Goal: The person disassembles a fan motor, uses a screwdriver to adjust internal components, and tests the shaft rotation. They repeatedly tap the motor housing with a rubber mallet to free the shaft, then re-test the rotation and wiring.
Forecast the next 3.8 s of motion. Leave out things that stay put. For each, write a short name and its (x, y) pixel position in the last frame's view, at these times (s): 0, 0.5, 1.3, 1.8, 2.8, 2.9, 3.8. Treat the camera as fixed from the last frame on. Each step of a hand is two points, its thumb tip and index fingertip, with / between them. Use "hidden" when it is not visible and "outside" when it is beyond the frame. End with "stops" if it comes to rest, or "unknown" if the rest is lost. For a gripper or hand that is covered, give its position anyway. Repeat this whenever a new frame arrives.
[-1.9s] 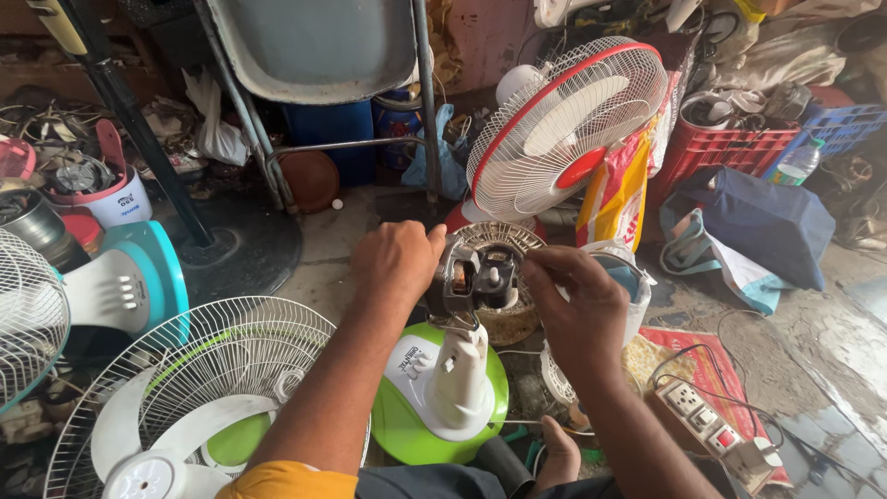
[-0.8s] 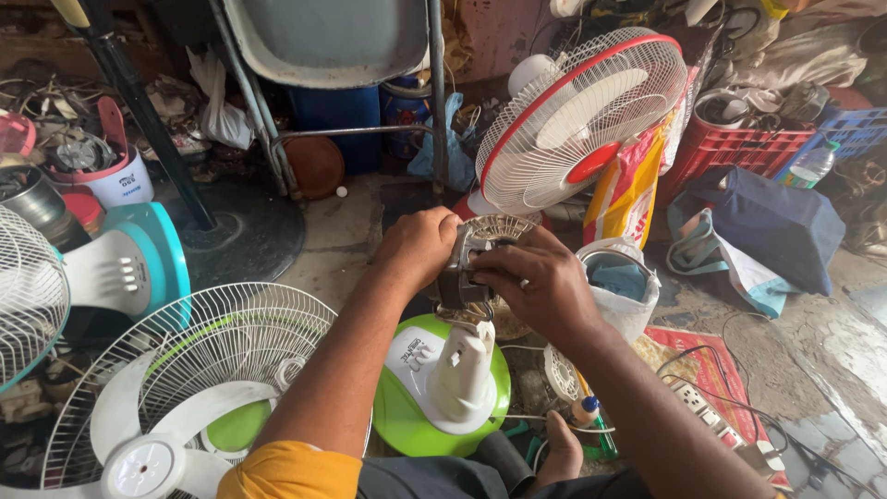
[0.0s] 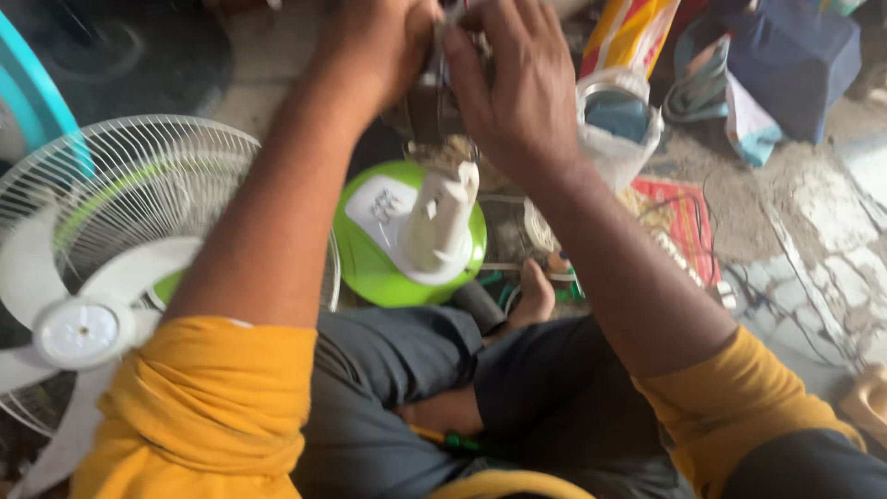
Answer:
metal fan motor: (438, 76) (477, 94) (472, 105) (460, 104) stops
green-handled screwdriver: (450, 439) (450, 439) (604, 214) (564, 141) stops
left hand: outside/(425, 13) (466, 12)/(438, 38) (454, 97)/(457, 42) (448, 134)/(461, 39) (450, 126)/(462, 38) stops
right hand: (450, 48)/(468, 38) (468, 347)/(486, 353) (623, 266)/(630, 228) (586, 184)/(591, 149) (615, 148)/(618, 125) (614, 154)/(624, 119) (608, 164)/(619, 124)

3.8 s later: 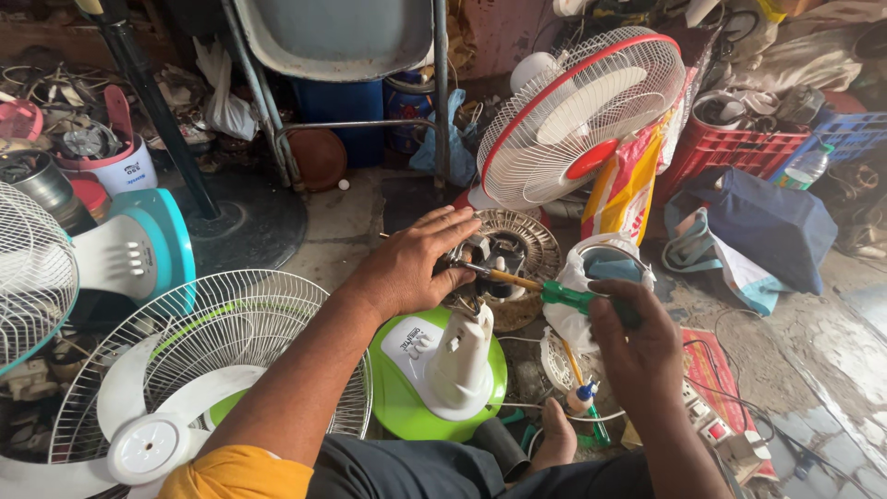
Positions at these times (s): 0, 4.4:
left hand: (466, 278)/(477, 220) outside
right hand: (594, 310)/(599, 280) (529, 228)/(540, 237)

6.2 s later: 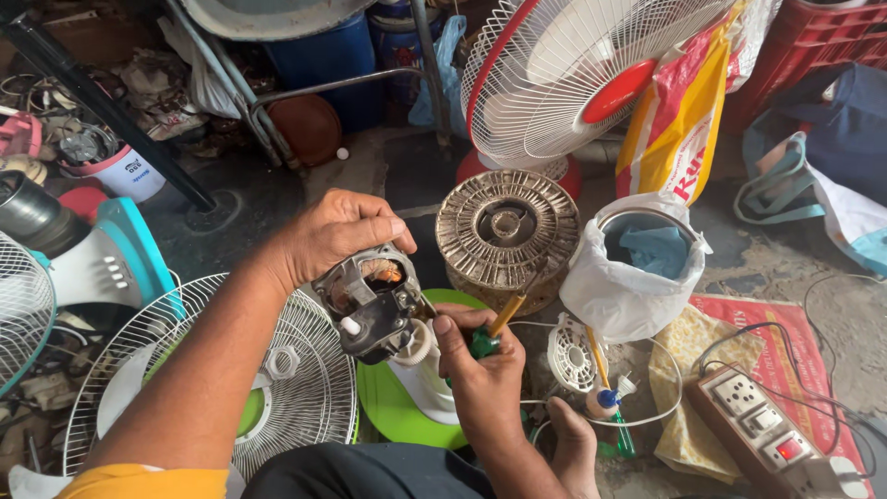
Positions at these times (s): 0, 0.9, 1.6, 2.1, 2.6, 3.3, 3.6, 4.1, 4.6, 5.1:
metal fan motor: (371, 301) (389, 297) (400, 291) (398, 301) (390, 290) (389, 294) (388, 292) (390, 289) (390, 291) (399, 281)
green-handled screwdriver: (495, 330) (493, 318) (489, 284) (522, 301) (526, 360) (509, 367) (508, 363) (479, 367) (492, 371) (513, 335)
left hand: (397, 229)/(408, 247) (408, 220)/(415, 241) (418, 216)/(424, 234) (416, 222)/(430, 239) (400, 216)/(413, 235) (398, 216)/(414, 236) (397, 215)/(412, 235) (396, 214)/(410, 235) (395, 215)/(411, 235) (398, 206)/(412, 228)
right hand: (443, 321)/(442, 326) (448, 312)/(446, 317) (449, 288)/(444, 296) (511, 329)/(528, 288) (550, 406)/(569, 389) (535, 406)/(550, 393) (536, 402)/(551, 388) (498, 412)/(505, 400) (508, 414)/(526, 408) (555, 357)/(584, 330)

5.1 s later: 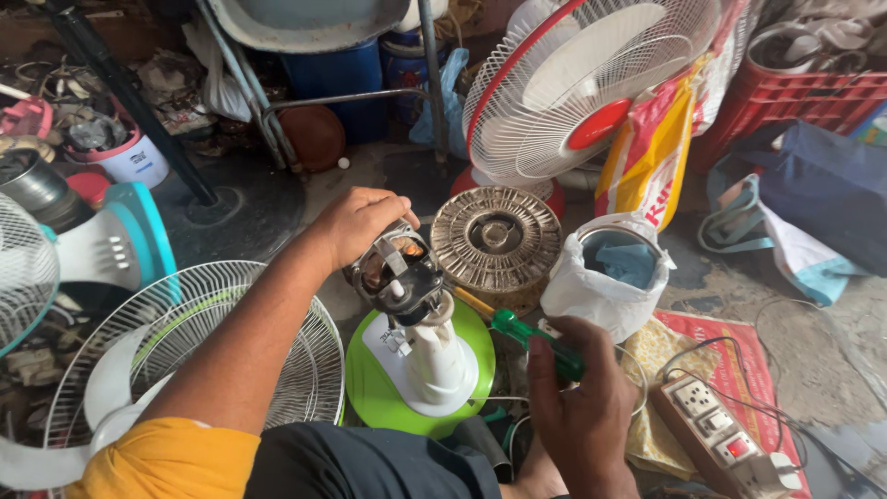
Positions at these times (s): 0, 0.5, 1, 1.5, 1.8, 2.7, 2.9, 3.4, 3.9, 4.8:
metal fan motor: (398, 273) (422, 272) (434, 271) (431, 276) (428, 275) (429, 275) (429, 275) (433, 274) (423, 282) (424, 281)
green-handled screwdriver: (500, 319) (526, 299) (528, 304) (533, 305) (530, 302) (527, 305) (525, 307) (531, 307) (517, 318) (523, 319)
left hand: (404, 204)/(413, 226) (434, 211)/(424, 225) (442, 211)/(433, 222) (443, 215)/(430, 229) (444, 221)/(432, 228) (444, 222)/(433, 229) (444, 222)/(432, 229) (445, 220)/(434, 228) (439, 224)/(429, 233) (442, 229)/(435, 237)
right hand: (537, 339)/(562, 316) (563, 318)/(579, 289) (576, 326)/(589, 292) (572, 326)/(591, 294) (572, 328)/(588, 293) (575, 329)/(592, 296) (578, 325)/(584, 296) (565, 331)/(576, 307) (526, 329)/(537, 322) (506, 330)/(534, 308)

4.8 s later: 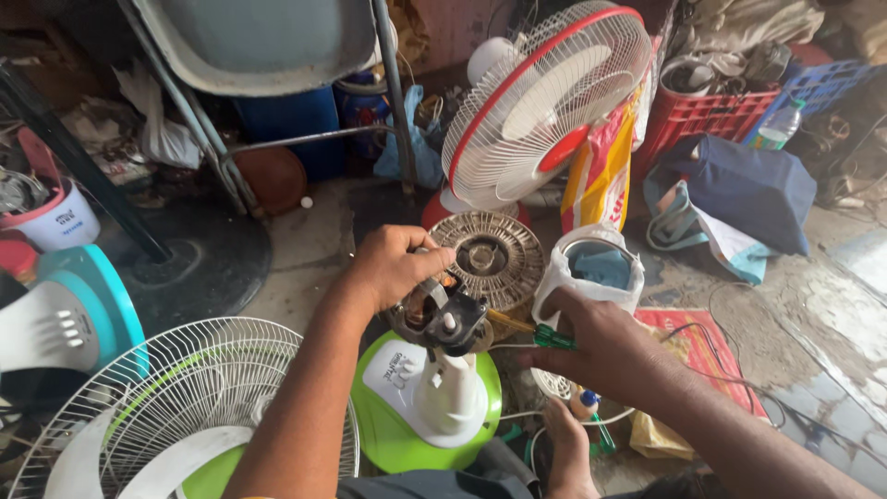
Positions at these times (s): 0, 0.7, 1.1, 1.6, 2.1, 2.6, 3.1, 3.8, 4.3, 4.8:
metal fan motor: (438, 310) (443, 313) (443, 313) (442, 314) (450, 313) (461, 290) (462, 286) (456, 291) stops
green-handled screwdriver: (541, 333) (539, 325) (540, 333) (530, 335) (550, 336) (557, 338) (530, 332) (521, 324) (526, 325) (503, 319)
left hand: (452, 257)/(441, 265) (454, 257)/(442, 265) (454, 257)/(440, 264) (454, 258)/(439, 264) (460, 255)/(443, 257) (435, 226)/(440, 233) (435, 223)/(438, 232) (434, 225)/(439, 233) (432, 226)/(438, 235) (427, 225)/(431, 235)
right hand: (528, 345)/(546, 320) (537, 335)/(540, 324) (536, 349)/(544, 329) (529, 344)/(527, 329) (540, 323)/(536, 338) (572, 361)/(568, 317) (536, 357)/(536, 319) (542, 354)/(532, 325) (555, 361)/(529, 329) (542, 369)/(518, 324)

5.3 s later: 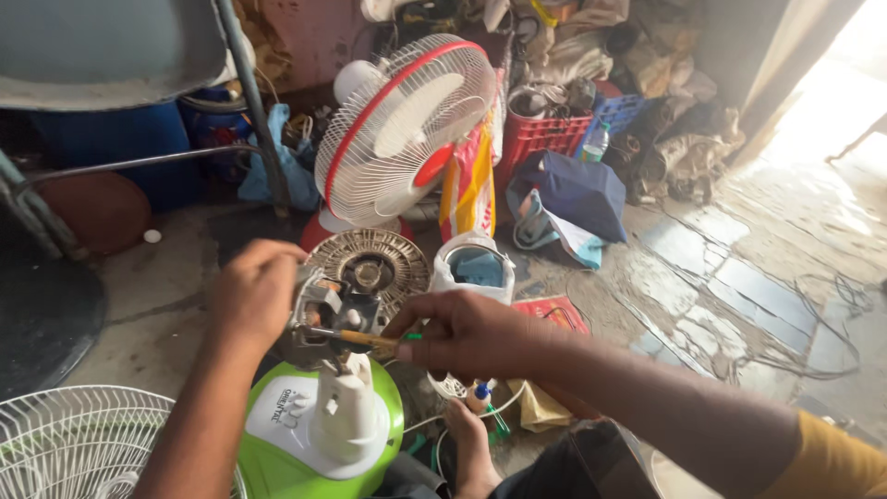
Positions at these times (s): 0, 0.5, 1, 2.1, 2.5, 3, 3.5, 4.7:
metal fan motor: (333, 316) (263, 320) (295, 313) (302, 323) (294, 333) (304, 319) (329, 295) (339, 287)
green-handled screwdriver: (399, 344) outside outside hidden hidden hidden hidden hidden
black cylindrical tube (mallet): (413, 475) (413, 475) (413, 475) (451, 373) (442, 277) (436, 264) (420, 217) (449, 280)
left hand: (276, 259)/(283, 248) (187, 294)/(198, 294) (185, 290)/(191, 290) (212, 277)/(228, 261) (199, 279)/(222, 265) (187, 283)/(205, 279) (191, 330)/(213, 315) (208, 323)/(234, 317)
right hand: (404, 356)/(393, 344) outside outside (432, 397)/(442, 366) (385, 312)/(396, 277) (404, 287)/(429, 267) (435, 214)/(414, 226) (417, 308)/(441, 258)

